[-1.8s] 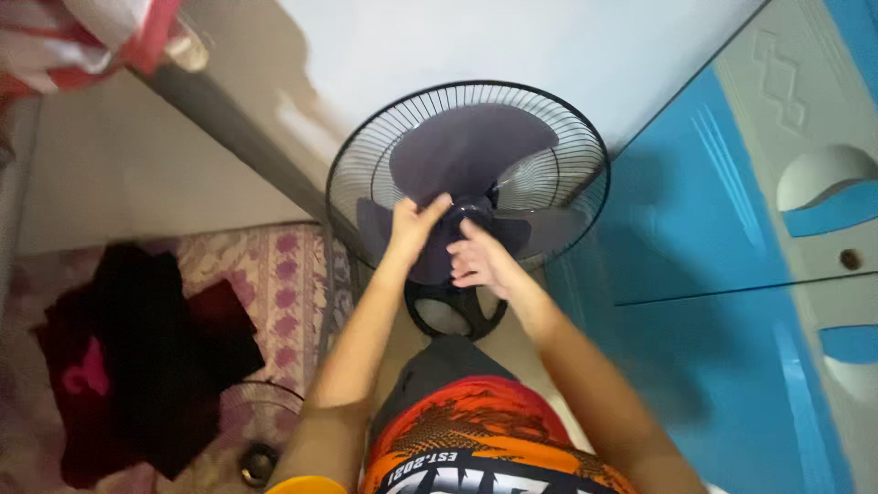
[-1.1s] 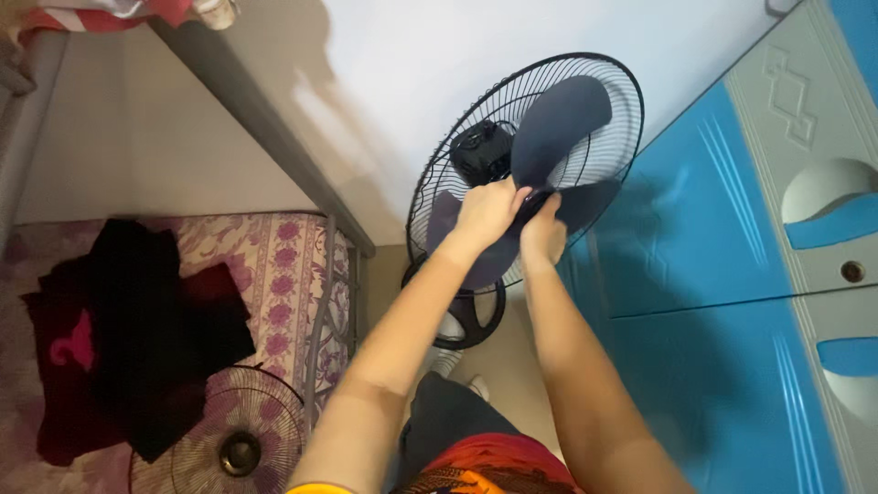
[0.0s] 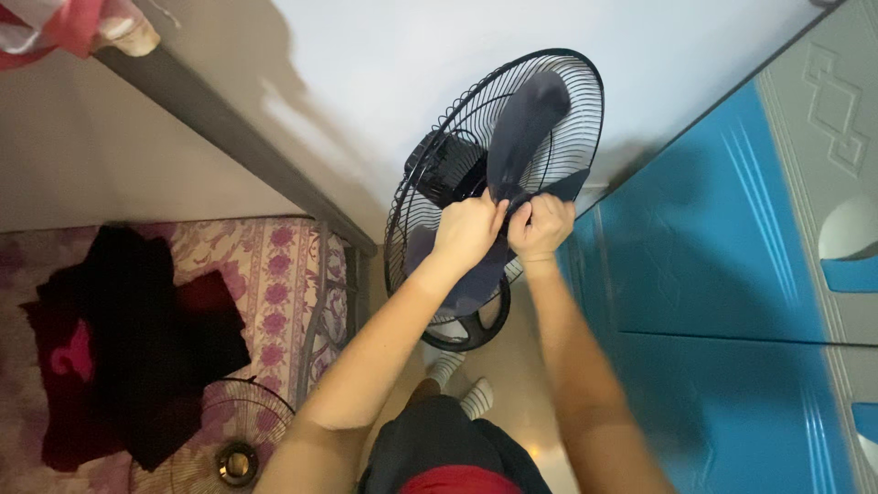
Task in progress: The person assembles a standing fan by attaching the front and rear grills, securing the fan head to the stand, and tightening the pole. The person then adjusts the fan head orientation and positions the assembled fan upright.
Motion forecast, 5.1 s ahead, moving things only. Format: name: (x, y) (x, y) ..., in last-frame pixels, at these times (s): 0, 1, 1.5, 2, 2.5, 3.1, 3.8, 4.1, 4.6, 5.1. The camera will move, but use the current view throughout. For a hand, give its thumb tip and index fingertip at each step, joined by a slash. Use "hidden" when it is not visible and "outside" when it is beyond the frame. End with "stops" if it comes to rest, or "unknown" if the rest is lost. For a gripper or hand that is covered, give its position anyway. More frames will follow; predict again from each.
black standing fan: (483, 195) (481, 186) (486, 197) (478, 185) (481, 193) (488, 188) (482, 195) (484, 194) (473, 197) (468, 211)
dark three-blade fan propeller: (513, 200) (503, 204) (507, 218) (496, 208) (501, 209) (508, 203) (500, 209) (508, 213) (490, 210) (490, 215)
left hand: (506, 202)/(491, 200) (495, 227)/(489, 236) (498, 230)/(485, 245) (486, 226)/(471, 188) (493, 240)/(487, 224) (502, 226)/(489, 242) (492, 233)/(481, 240) (481, 259)/(466, 225) (380, 278)/(361, 235) (381, 282)/(365, 239)
right hand: (521, 203)/(529, 216) (543, 194)/(528, 222) (529, 213)/(532, 224) (533, 190)/(514, 232) (533, 203)/(527, 216) (535, 202)/(533, 217) (528, 207)/(527, 220) (556, 198)/(561, 175) (536, 266)/(541, 239) (523, 261)/(483, 248)

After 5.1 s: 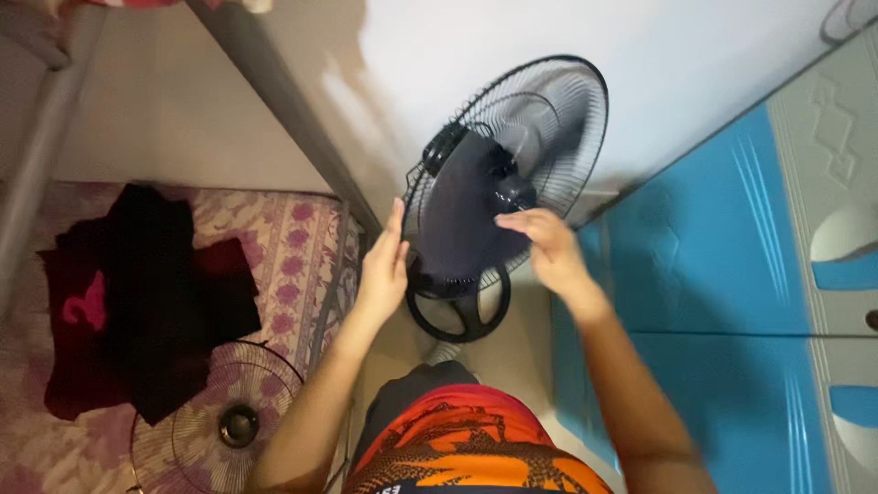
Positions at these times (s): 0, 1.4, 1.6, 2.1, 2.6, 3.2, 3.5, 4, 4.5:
black standing fan: (494, 185) (490, 179) (486, 175) (495, 197) (476, 215) (487, 233) (485, 236) (465, 215) (465, 215)
dark three-blade fan propeller: (510, 196) (510, 197) (500, 195) (499, 222) (476, 241) (480, 261) (482, 264) (454, 245) (454, 245)
left hand: (404, 245)/(396, 199) (411, 200)/(400, 180) (396, 191)/(389, 174) (387, 184)/(386, 176) (363, 198)/(368, 190) (416, 180)/(413, 170) (414, 191)/(415, 178) (372, 248)/(344, 217) (365, 349)/(344, 325)
right hand: (537, 242)/(503, 223) (556, 196)/(550, 203) (587, 184)/(586, 190) (596, 168)/(628, 134) (591, 173)/(590, 157) (618, 247)/(614, 236) (620, 244)/(616, 232) (594, 262)/(620, 238) (396, 340)/(369, 323)

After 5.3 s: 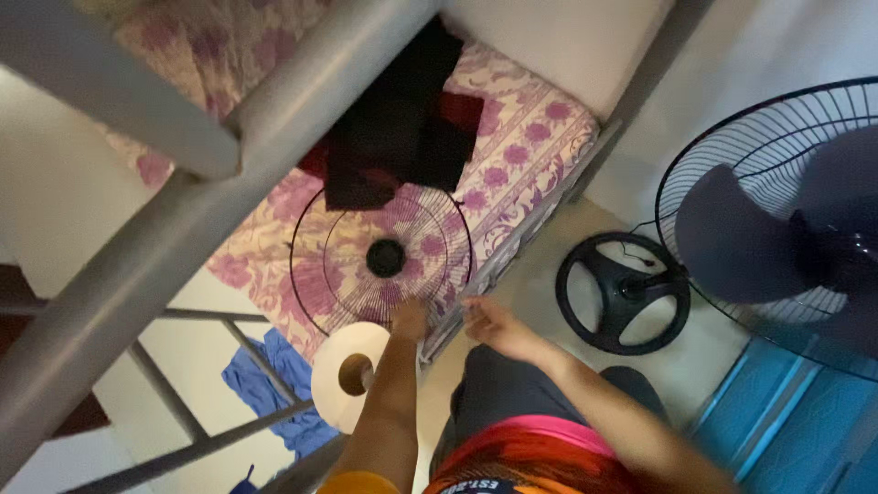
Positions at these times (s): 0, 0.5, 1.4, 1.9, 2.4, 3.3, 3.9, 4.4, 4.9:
front wire fan grill: (384, 258) (369, 218) (410, 228) (515, 257) (570, 313) (755, 482) (719, 429) outside outside
left hand: (425, 307)/(424, 296) (408, 274)/(409, 264) (333, 276)/(347, 241) (351, 314)/(366, 283) (439, 295)/(399, 275) (506, 337)/(535, 354) (502, 317)/(514, 348) (470, 315)/(485, 345) (482, 330)/(505, 364)
right hand: (472, 328)/(462, 301) (475, 309)/(466, 295) (553, 265)/(537, 268) (632, 283)/(608, 291) (726, 380)/(693, 394) outside outside outside outside

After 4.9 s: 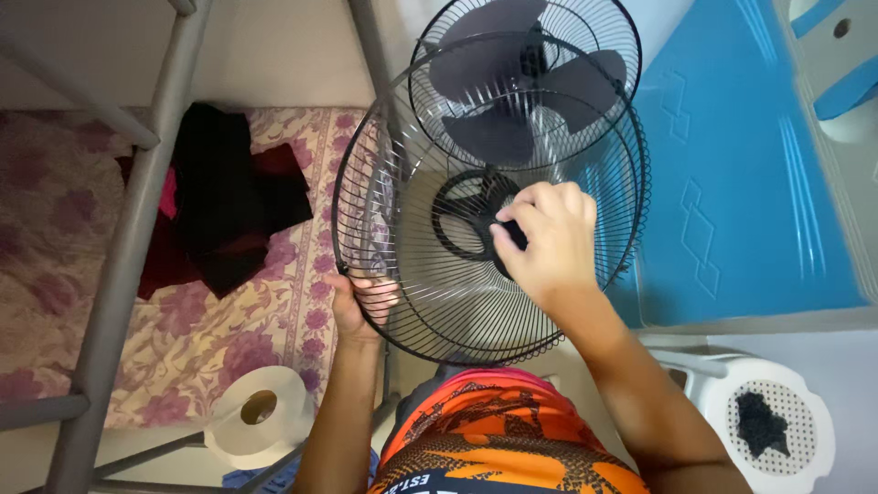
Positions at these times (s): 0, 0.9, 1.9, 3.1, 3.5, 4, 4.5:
front wire fan grill: (497, 213) (497, 210) (516, 201) (552, 145) (511, 125) (504, 114) (496, 81)
left hand: (328, 279)/(363, 286) (319, 280)/(365, 283) (338, 240)/(369, 253) (499, 51)/(493, 81) (344, 87)/(344, 90) (347, 92)/(370, 89) (365, 76)/(362, 77)
right hand: (495, 230)/(504, 221) (615, 178)/(651, 143) (668, 159)/(653, 188) (684, 81)/(671, 105) (669, 83)/(653, 116) (660, 104)/(637, 123) (651, 52)/(633, 79)

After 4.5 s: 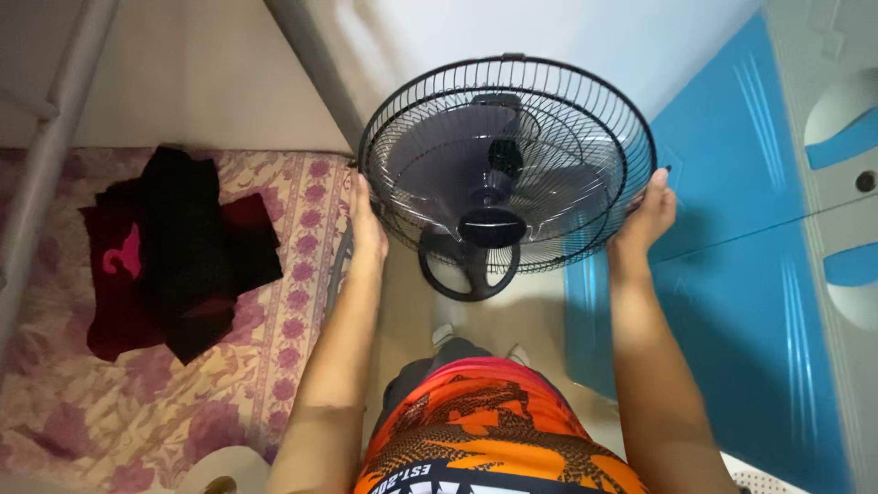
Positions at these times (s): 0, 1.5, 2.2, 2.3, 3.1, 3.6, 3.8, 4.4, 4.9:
black standing fan: (502, 167) (497, 179) (494, 174) (494, 178) (547, 172) (574, 183) (578, 186) (565, 183) (569, 186)
front wire fan grill: (499, 189) (493, 205) (490, 201) (489, 204) (567, 211) (593, 218) (594, 222) (585, 219) (587, 222)
dark three-blade fan propeller: (495, 187) (493, 197) (489, 194) (489, 199) (545, 196) (575, 209) (578, 211) (567, 205) (570, 207)
left hand: (359, 180)/(356, 170) (365, 200)/(364, 192) (351, 192)/(357, 183) (359, 191)/(358, 182) (409, 197)/(419, 193) (449, 178)/(466, 189) (457, 181)/(482, 203) (439, 175)/(484, 199) (438, 176)/(475, 203)
right hand: (666, 174)/(646, 197) (641, 182)/(630, 194) (627, 175)/(653, 168) (588, 164)/(603, 147) (544, 123)/(564, 102) (592, 143)/(610, 121) (597, 149)/(613, 124) (584, 158)/(608, 133) (569, 154)/(595, 128)

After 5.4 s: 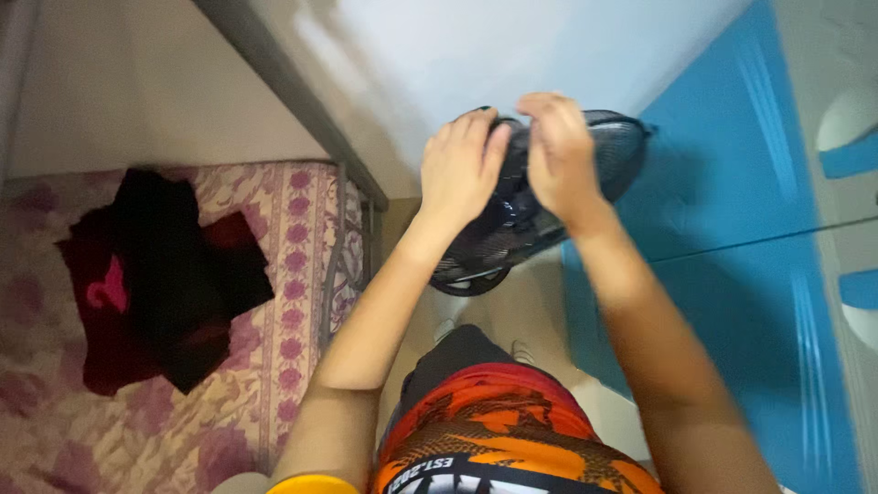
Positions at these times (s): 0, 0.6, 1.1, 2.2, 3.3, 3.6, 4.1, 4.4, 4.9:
black standing fan: (519, 192) (512, 184) (486, 190) (487, 198) (501, 205) (501, 205) (481, 180) (469, 198) (465, 201)
front wire fan grill: (528, 224) (527, 218) (479, 225) (482, 239) (494, 242) (494, 242) (473, 209) (457, 226) (453, 232)
dark three-blade fan propeller: (514, 203) (542, 191) (514, 211) (506, 221) (527, 211) stops
left hand: (501, 138)/(494, 122) (627, 160)/(620, 83) (524, 188)/(499, 118) (549, 222)/(547, 145) (340, 233)/(328, 228) (438, 287)/(441, 281) (451, 270)/(440, 255) (504, 280)/(494, 259) (520, 279)/(518, 262)
right hand: (532, 127)/(518, 110) (619, 199)/(632, 179) (595, 179)/(593, 169) (579, 128)/(553, 153) (658, 242)/(618, 225) (589, 255)/(563, 250) (558, 276)/(556, 262) (552, 255)/(544, 252) (556, 263)/(547, 262)

